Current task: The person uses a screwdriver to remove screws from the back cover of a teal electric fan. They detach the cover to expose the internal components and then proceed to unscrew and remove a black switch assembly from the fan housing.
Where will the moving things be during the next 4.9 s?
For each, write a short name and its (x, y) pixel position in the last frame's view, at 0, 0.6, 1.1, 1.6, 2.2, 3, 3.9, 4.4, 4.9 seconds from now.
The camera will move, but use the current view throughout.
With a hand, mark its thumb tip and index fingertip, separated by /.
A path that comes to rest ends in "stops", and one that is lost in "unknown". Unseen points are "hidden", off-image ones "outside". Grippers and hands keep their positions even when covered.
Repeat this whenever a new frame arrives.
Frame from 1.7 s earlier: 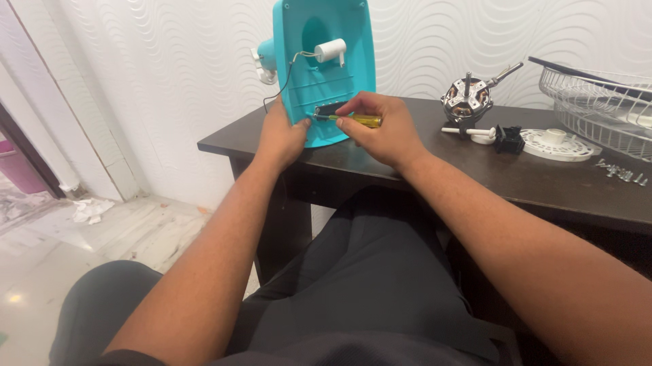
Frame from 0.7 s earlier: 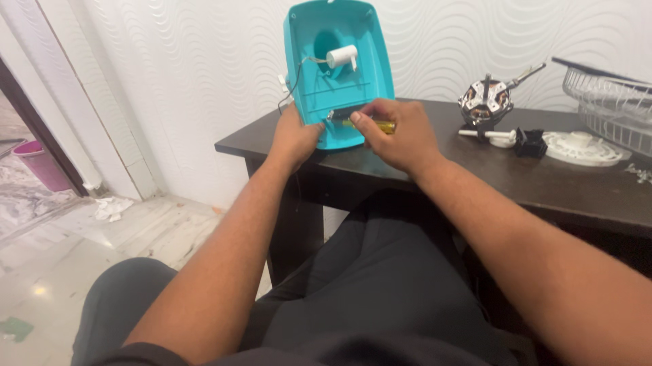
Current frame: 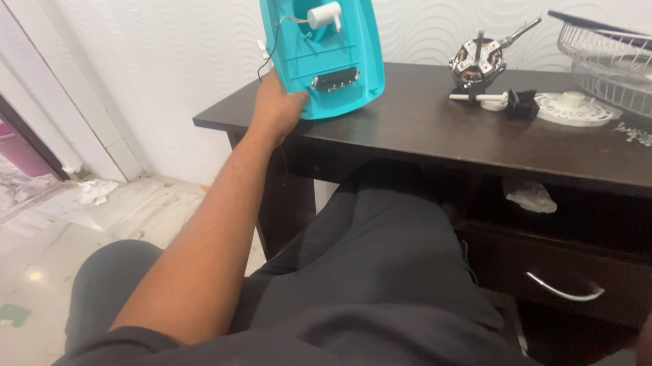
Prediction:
teal fan base housing: (324, 43) (325, 44) (324, 43) (318, 35) (320, 36) (324, 2) outside outside (346, 27)
yellow-handled screwdriver: hidden hidden hidden (625, 12) (383, 69) (368, 61) hidden hidden (372, 13)
left hand: (304, 93)/(302, 73) (302, 96)/(300, 71) (304, 96)/(299, 71) (294, 97)/(292, 70) (305, 97)/(298, 73) (307, 76)/(297, 46) (288, 4)/outside (211, 31)/outside (315, 85)/(321, 57)
right hand: (426, 54)/(405, 64) (487, 7)/(444, 41) outside/(458, 23) outside/(499, 11) (379, 37)/(368, 66) (344, 50)/(339, 58) (334, 152)/(281, 95) unknown

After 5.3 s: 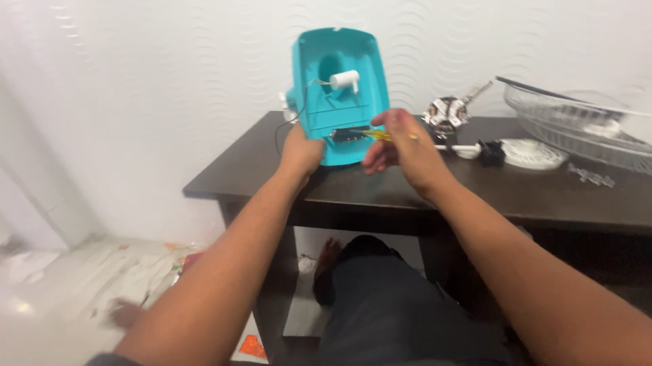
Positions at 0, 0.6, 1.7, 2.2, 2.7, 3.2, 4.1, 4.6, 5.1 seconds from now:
yellow-handled screwdriver: (383, 135) (371, 149) (371, 146) (372, 145) (365, 154) (368, 152) (367, 152) (371, 152) (387, 140)
left hand: (321, 140)/(326, 125) (334, 147)/(334, 131) (342, 149)/(338, 131) (344, 147)/(339, 128) (342, 148)/(336, 126) (337, 145)/(337, 131) (337, 143)/(338, 130) (338, 142)/(336, 122) (337, 142)/(335, 124)
right hand: (397, 113)/(374, 127) (354, 140)/(364, 141) (358, 137)/(362, 140) (357, 133)/(361, 141) (353, 155)/(349, 150) (355, 146)/(364, 145) (358, 154)/(354, 145) (357, 148)/(359, 146) (373, 139)/(372, 132)

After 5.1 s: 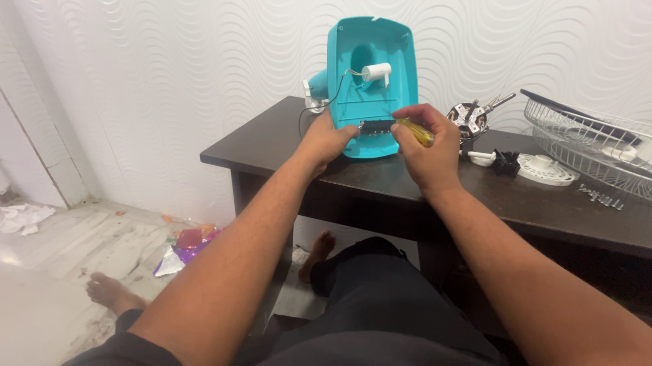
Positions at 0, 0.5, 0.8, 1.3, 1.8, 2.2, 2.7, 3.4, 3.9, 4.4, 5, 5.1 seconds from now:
yellow-handled screwdriver: (414, 130) (399, 146) (388, 155) (373, 168) stops
right hand: (397, 128)/(396, 121) (397, 152)/(387, 145) (386, 158)/(379, 154) (384, 143)/(381, 135) (361, 134)/(367, 130) stops

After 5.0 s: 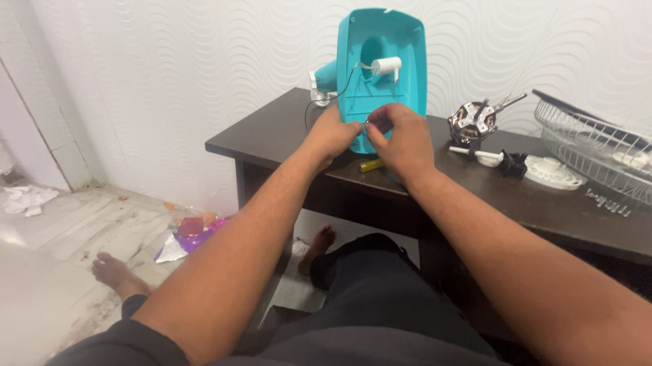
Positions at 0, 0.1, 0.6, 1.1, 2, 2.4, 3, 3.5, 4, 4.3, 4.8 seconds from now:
small silver screw: (367, 123) (366, 122) (367, 123) (367, 125) hidden hidden hidden hidden (613, 222) hidden hidden
right hand: (368, 125)/(374, 122) (367, 127)/(375, 123) (367, 127)/(374, 122) (367, 128)/(375, 124) (382, 125)/(391, 125) (402, 114)/(401, 103) (503, 191)/(512, 186) (609, 221)/(618, 219) (616, 252)/(613, 235) (587, 233)/(605, 224) (584, 226)/(601, 220)

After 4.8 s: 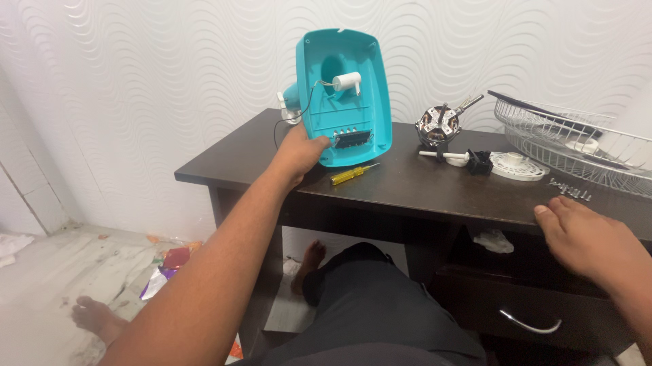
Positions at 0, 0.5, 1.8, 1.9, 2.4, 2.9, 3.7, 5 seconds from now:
left hand: (328, 141)/(326, 126) (326, 141)/(326, 122) (323, 140)/(325, 124) (324, 141)/(325, 124) (324, 142)/(327, 127) (324, 141)/(326, 126) (312, 144)/(319, 127) (313, 145)/(318, 130)
right hand: (542, 213)/(557, 205) (541, 219)/(558, 210) (517, 201)/(547, 199) (512, 200)/(545, 197) (512, 200)/(539, 196) (509, 204)/(542, 200) (358, 138)/(350, 109) (349, 147)/(349, 131)

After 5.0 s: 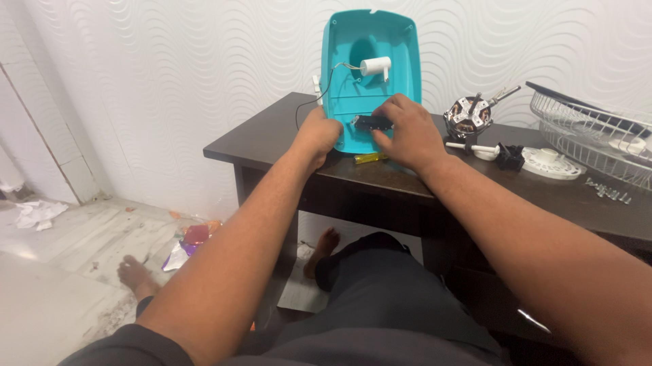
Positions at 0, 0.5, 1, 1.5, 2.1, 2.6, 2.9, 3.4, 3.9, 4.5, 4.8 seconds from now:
black switch assembly with white buttons: (373, 122) (374, 118) (388, 108) (385, 112) (392, 118) (393, 116) (390, 117) (375, 119) (368, 119) (364, 115) (364, 114)
left hand: (339, 130)/(345, 115) (341, 128)/(349, 115) (348, 117)/(329, 108) (336, 118)/(329, 106) (372, 110)/(338, 87) (386, 103)/(352, 110) (372, 92)/(373, 115) (373, 104)/(368, 117) (374, 110)/(373, 115) (369, 110)/(370, 113) (379, 118)/(366, 113)
right hand: (376, 133)/(377, 117) (377, 127)/(380, 110) (385, 108)/(388, 101) (388, 108)/(390, 108) (397, 97)/(391, 111) (408, 82)/(383, 115) (404, 90)/(383, 114) (385, 106)/(373, 117) (378, 116)/(369, 120) (376, 115)/(371, 120) (376, 123)/(370, 116)

